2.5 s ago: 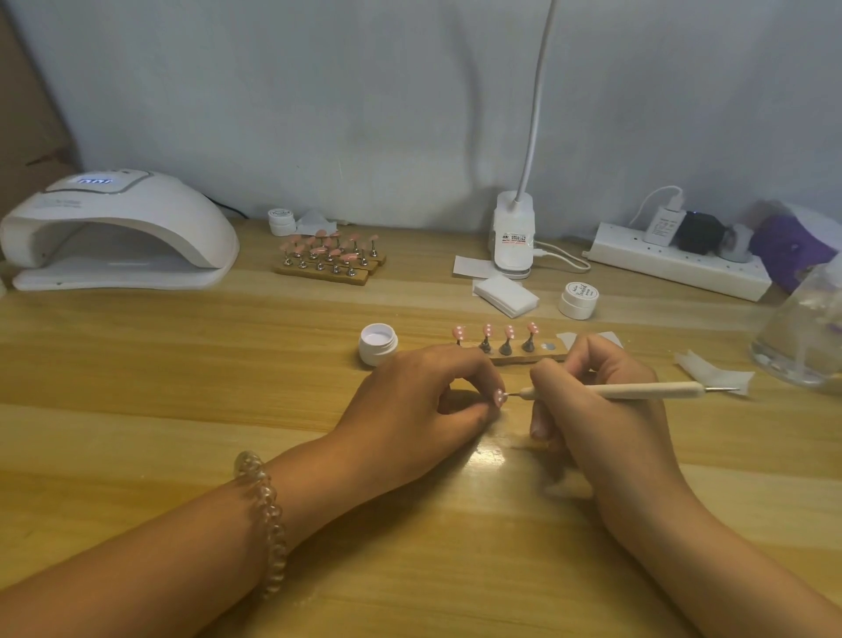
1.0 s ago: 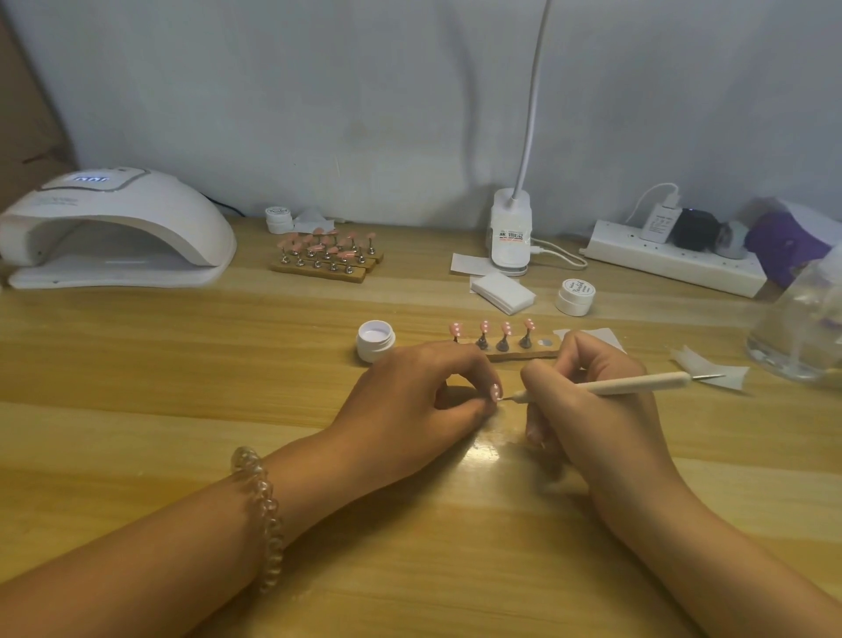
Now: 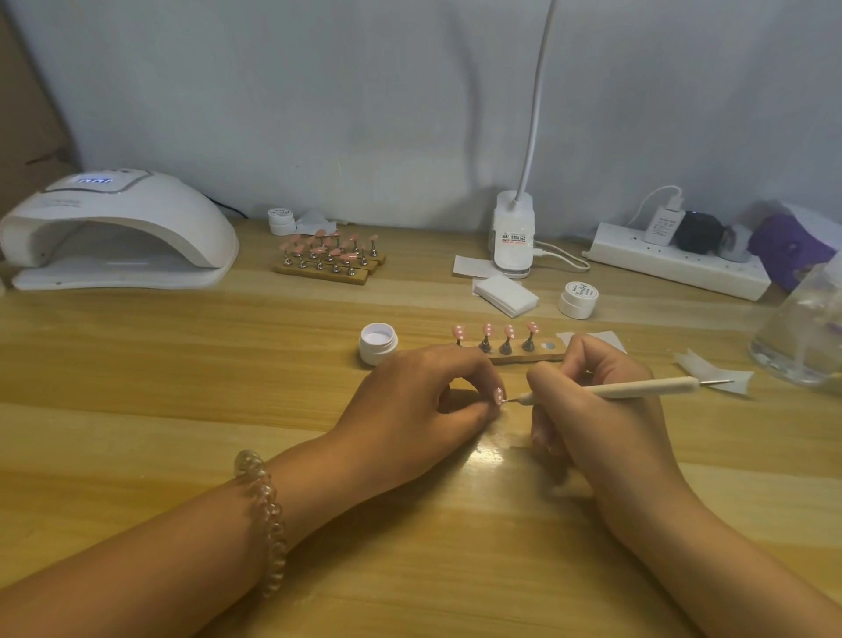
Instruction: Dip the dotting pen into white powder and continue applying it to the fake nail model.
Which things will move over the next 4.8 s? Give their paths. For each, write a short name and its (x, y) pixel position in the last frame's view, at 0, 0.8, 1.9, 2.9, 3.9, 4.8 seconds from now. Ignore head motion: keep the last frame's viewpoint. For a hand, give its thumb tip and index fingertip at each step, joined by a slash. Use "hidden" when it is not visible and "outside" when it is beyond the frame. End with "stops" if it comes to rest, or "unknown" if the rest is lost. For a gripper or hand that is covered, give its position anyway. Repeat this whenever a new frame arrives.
cream dotting pen: (620, 389) (596, 368) (615, 344) (635, 358) (591, 378) (523, 402)
pink fake nail on metal peg: (500, 396) (494, 363) (578, 329) (558, 332) stops
small white jar: (378, 343) (378, 343) (378, 343) (426, 366) (473, 395) (470, 384)
white jar lid with printed label: hidden hidden hidden (593, 348) (567, 362) (491, 376)
left hand: (494, 408)/(498, 406) (493, 376)/(490, 375) (428, 330)/(392, 286) (455, 386)/(425, 356) (495, 422)/(475, 375) (490, 415)/(478, 337)
right hand: (526, 380)/(556, 398) (545, 342)/(527, 340) (560, 342)/(605, 307) (591, 355)/(663, 329) (548, 378)/(597, 343) (481, 411)/(502, 342)

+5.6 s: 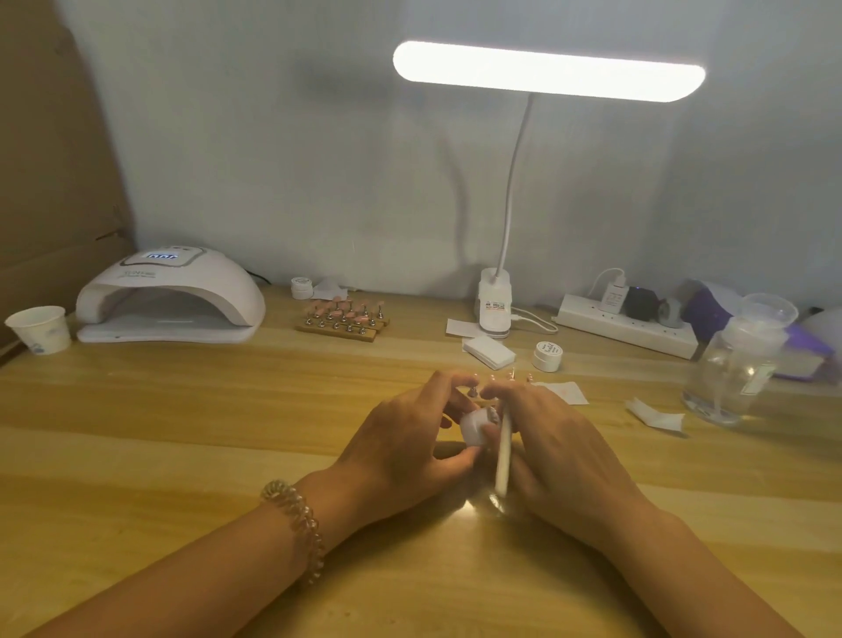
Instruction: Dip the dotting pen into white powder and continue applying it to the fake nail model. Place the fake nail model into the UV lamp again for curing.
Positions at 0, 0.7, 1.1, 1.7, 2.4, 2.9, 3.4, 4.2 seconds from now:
cream dotting pen: (505, 445) (539, 452) (548, 455) (541, 440) (603, 394) (582, 408) stops
pink fake nail on metal peg: (530, 379) (530, 379) (530, 379) (530, 379) (530, 379) (533, 372) (734, 454) hidden
wooden holder with dotted pink nails: (491, 393) (491, 393) (491, 393) (491, 393) (471, 387) (491, 388) (710, 454) outside
small white jar: (472, 428) (479, 425) (481, 425) (496, 409) (556, 397) stops
white jar lid with printed label: (485, 425) (490, 418) (497, 420) (507, 403) (557, 385) stops
left hand: (491, 446)/(483, 378) (492, 436)/(485, 377) (498, 436)/(490, 382) (506, 428)/(496, 373) (442, 395)/(443, 383) (446, 402)/(448, 379) (597, 443)/(612, 417) outside
right hand: (484, 435)/(480, 396) (486, 422)/(521, 442) (487, 436)/(519, 440) (494, 401)/(522, 423) (581, 366)/(581, 362) (602, 406)/(577, 370) (732, 496)/(714, 463) outside

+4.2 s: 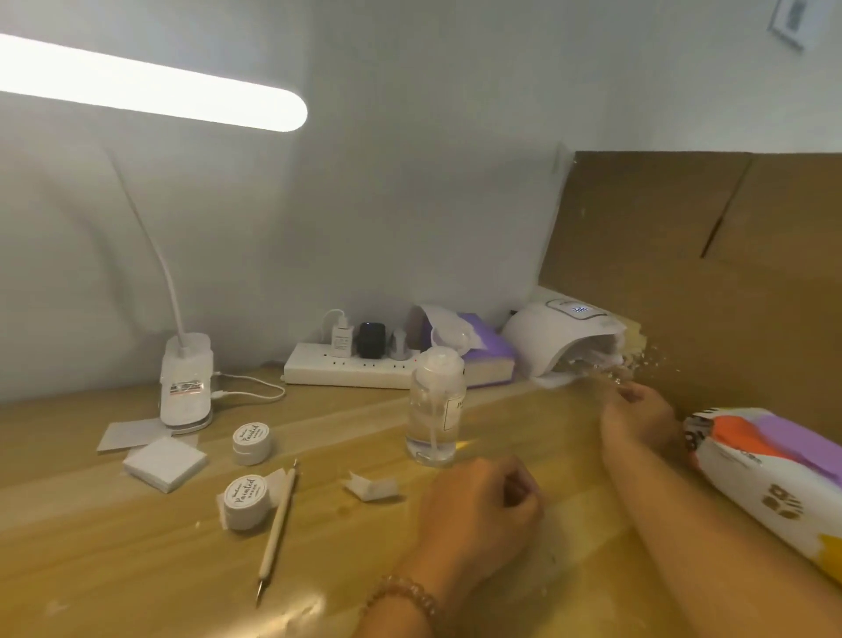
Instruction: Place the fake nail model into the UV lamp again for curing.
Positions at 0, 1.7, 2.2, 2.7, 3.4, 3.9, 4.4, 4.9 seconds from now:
wooden holder with dotted pink nails: (606, 376) (573, 362) stops
wooden holder with fake nails: hidden hidden hidden (584, 385) (613, 378) (607, 370) stops
left hand: (538, 492)/(535, 484) (522, 457)/(521, 465) stops
right hand: (610, 389)/(617, 387) (548, 371)/(572, 362) unknown

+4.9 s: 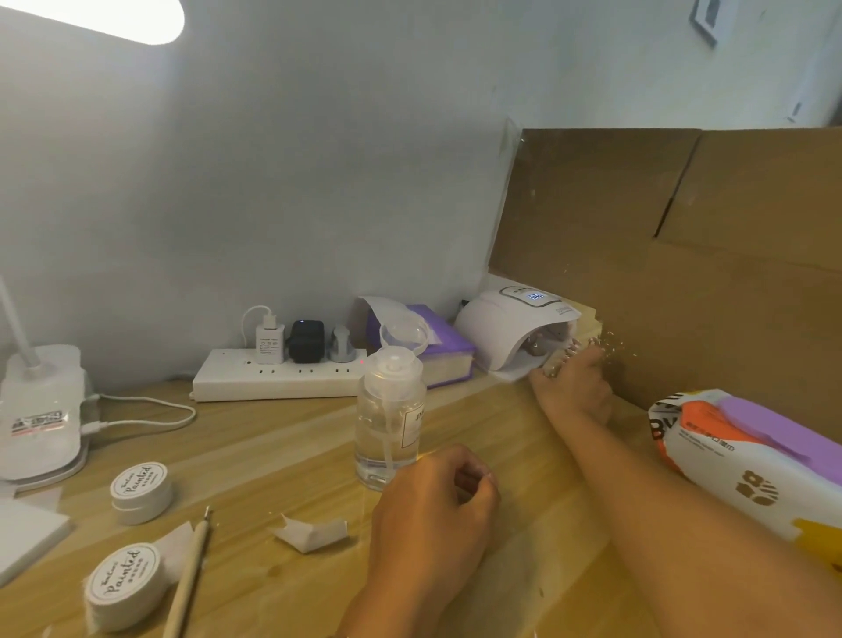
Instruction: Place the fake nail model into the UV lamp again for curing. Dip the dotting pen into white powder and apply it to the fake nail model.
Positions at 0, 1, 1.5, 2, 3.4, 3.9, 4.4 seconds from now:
cream dotting pen: (188, 579) (188, 579) (188, 579) (188, 579) (200, 573) (113, 562) outside
left hand: (494, 475)/(493, 489) (493, 474)/(495, 485) (497, 468)/(494, 481) (478, 447)/(480, 480) outside outside outside
right hand: (538, 371)/(586, 361) (562, 344)/(573, 338) (503, 305)/(518, 287) (502, 323)/(529, 311) (146, 611)/(173, 592) outside/(38, 605) outside

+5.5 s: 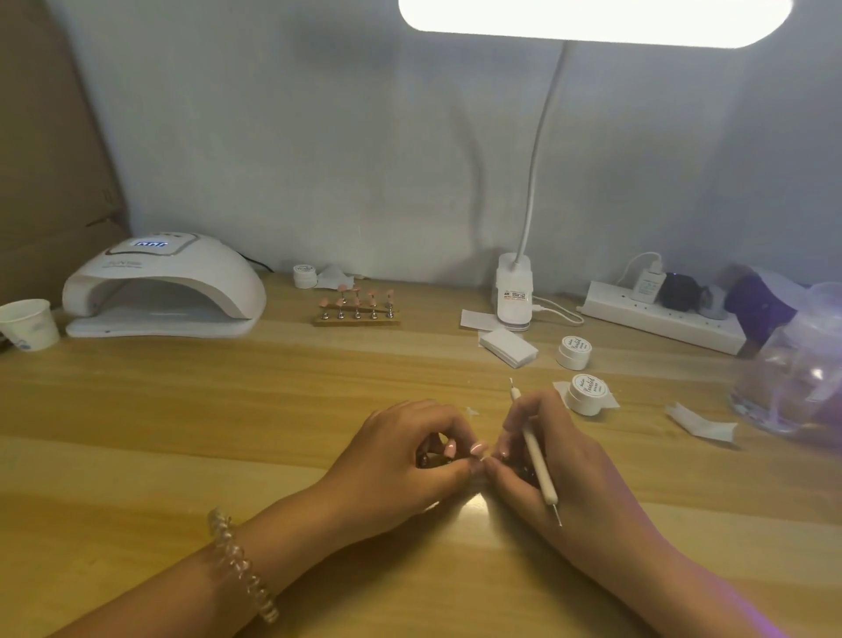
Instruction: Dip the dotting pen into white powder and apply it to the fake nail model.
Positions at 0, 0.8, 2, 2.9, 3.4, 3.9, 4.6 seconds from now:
cream dotting pen: (535, 451) (537, 451) (548, 451) (553, 448) (552, 449) (570, 427) (622, 403)
wooden holder with plain pink nails: (460, 462) (460, 467) (468, 469) (469, 468) (470, 466) (468, 433) (455, 404)
left hand: (488, 465)/(480, 457) (483, 474)/(477, 463) (468, 461)/(467, 455) (448, 460)/(447, 453) (454, 457)/(443, 447) (444, 439)/(444, 412) (425, 410)/(412, 368)
right hand: (481, 464)/(509, 436) (487, 474)/(508, 438) (502, 468)/(523, 438) (508, 465)/(529, 437) (507, 466)/(528, 436) (517, 447)/(544, 409) (572, 407)/(603, 386)

